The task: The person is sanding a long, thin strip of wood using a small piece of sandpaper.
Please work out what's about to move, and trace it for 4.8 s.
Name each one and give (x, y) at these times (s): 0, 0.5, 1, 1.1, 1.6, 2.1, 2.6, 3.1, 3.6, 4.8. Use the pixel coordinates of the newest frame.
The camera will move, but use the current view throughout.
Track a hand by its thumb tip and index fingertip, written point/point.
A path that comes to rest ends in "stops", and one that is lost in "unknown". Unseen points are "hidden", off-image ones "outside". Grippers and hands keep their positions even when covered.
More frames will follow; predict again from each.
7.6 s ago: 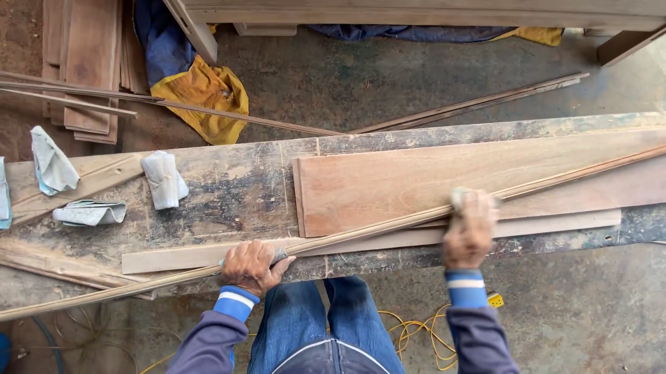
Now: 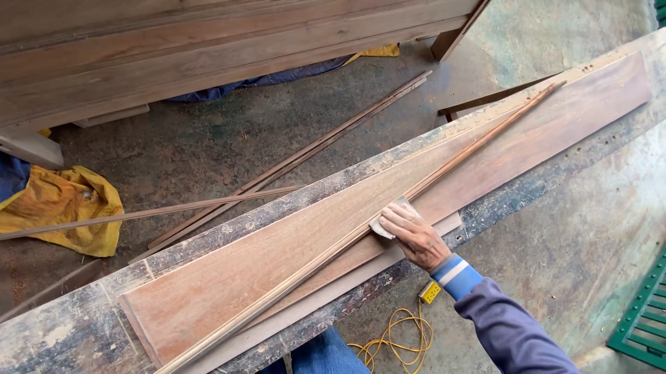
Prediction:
long thin wooden strip: hidden hidden (316, 260) (311, 265) (259, 308) (221, 334) (200, 350) (185, 356) (180, 361) outside
small folded pale sandpaper: (387, 221) (404, 191) (388, 205) (352, 230) (360, 229) (319, 270) (269, 308) (258, 298) (239, 303) outside
right hand: (404, 220)/(389, 209) (405, 207)/(392, 195) (380, 222)/(371, 209) (351, 246)/(344, 230) (355, 248)/(351, 230) (309, 285)/(308, 269) (261, 326)/(253, 311) (258, 305)/(253, 294) (240, 315)/(249, 303) outside/(165, 369)

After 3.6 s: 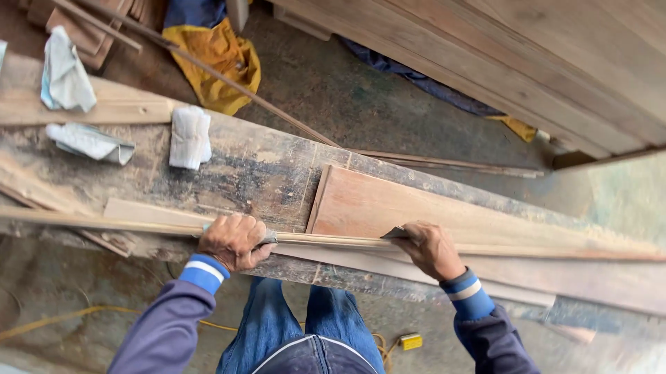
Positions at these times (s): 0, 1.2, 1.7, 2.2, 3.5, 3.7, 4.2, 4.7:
long thin wooden strip: (328, 240) (285, 240) (270, 241) (267, 240) (289, 240) (278, 239) (323, 240) (320, 238)
small folded pale sandpaper: (398, 234) (300, 233) (276, 233) (276, 233) (315, 235) (289, 232) (395, 240) (353, 233)
right hand: (393, 242)/(405, 239) (305, 242)/(315, 237) (281, 240)/(295, 239) (279, 241)/(291, 239) (306, 242)/(324, 242) (291, 242)/(304, 237) (389, 248)/(399, 244) (348, 240)/(361, 235)

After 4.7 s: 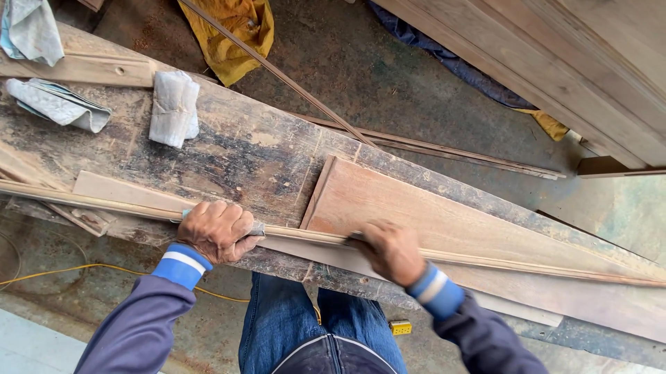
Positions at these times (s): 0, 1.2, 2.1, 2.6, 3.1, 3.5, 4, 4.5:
long thin wooden strip: (323, 238) (332, 237) (304, 239) (340, 241) (403, 247) (372, 244) (398, 254) (376, 256)
small folded pale sandpaper: (359, 237) (357, 239) (319, 260) (280, 245) (337, 242) (407, 261) (361, 254) (473, 261)
grey-blue sandpaper wrap: (255, 229) (259, 227) (262, 235) (252, 233) (251, 228) (251, 233) (252, 239) (256, 246)
left hand: (260, 237)/(247, 221) (263, 237)/(249, 220) (265, 243)/(251, 229) (258, 240)/(247, 227) (256, 237)/(244, 220) (257, 241)/(246, 223) (256, 248)/(247, 229) (263, 256)/(256, 235)
right hand: (353, 244)/(368, 241) (358, 249)/(369, 241) (333, 270)/(326, 252) (289, 260)/(288, 238) (340, 254)/(350, 238) (403, 267)/(416, 252) (361, 268)/(375, 249) (461, 267)/(474, 254)

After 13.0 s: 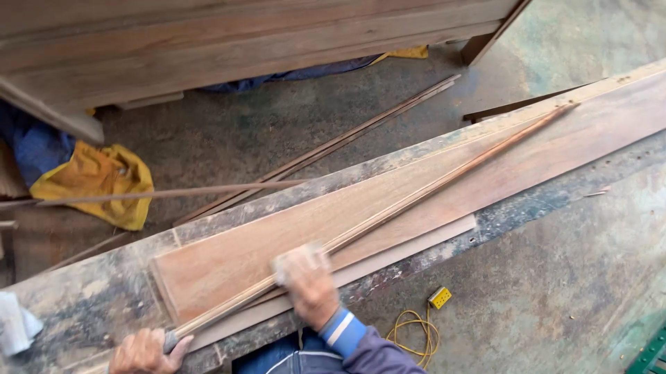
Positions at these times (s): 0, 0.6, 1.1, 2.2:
long thin wooden strip: (338, 242) (300, 267) (259, 294) (242, 306)
small folded pale sandpaper: (289, 266) (255, 293) (190, 332) (275, 283)
right hand: (304, 276)/(297, 257) (265, 302)/(260, 285) (200, 345)/(190, 329) (277, 289)/(269, 283)

